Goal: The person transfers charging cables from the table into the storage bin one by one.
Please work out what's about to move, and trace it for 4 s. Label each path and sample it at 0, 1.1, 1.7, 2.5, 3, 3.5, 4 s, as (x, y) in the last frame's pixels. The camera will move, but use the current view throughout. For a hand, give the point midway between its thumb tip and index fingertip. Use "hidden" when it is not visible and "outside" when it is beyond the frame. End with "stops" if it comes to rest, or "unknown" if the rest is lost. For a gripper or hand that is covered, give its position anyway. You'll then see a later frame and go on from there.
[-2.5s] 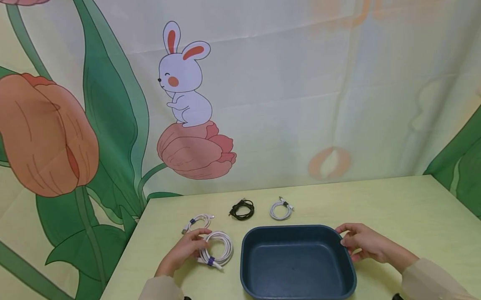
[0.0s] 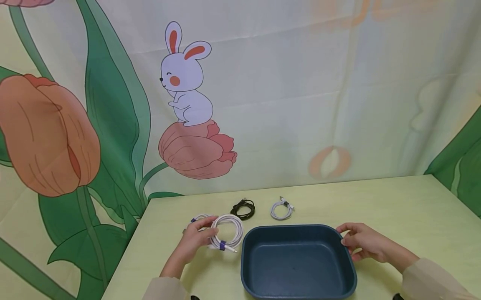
large coiled white charging cable: (227, 232) (244, 233) (252, 235) (261, 238) (265, 239) (268, 243) (270, 249)
left hand: (216, 215) (230, 214) (238, 215) (246, 216) (251, 217) (256, 220) (259, 223)

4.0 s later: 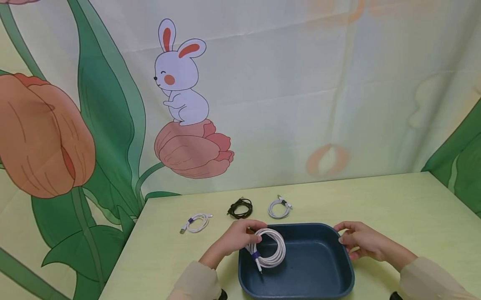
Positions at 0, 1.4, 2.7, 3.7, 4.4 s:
large coiled white charging cable: (268, 248) (269, 256) (267, 264) (267, 272) (268, 275)
left hand: (257, 223) (262, 230) (261, 238) (262, 245) (264, 247)

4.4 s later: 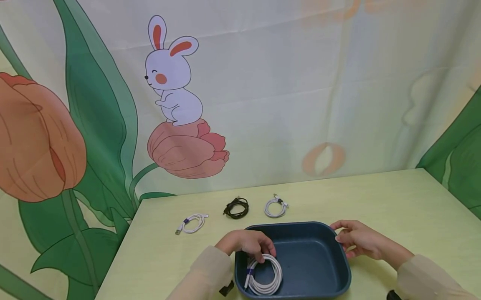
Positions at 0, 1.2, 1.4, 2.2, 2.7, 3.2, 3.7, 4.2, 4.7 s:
left hand: (260, 247) (262, 244) (264, 242) (263, 233) (260, 230) (252, 224) (244, 221) (235, 222) (226, 220)

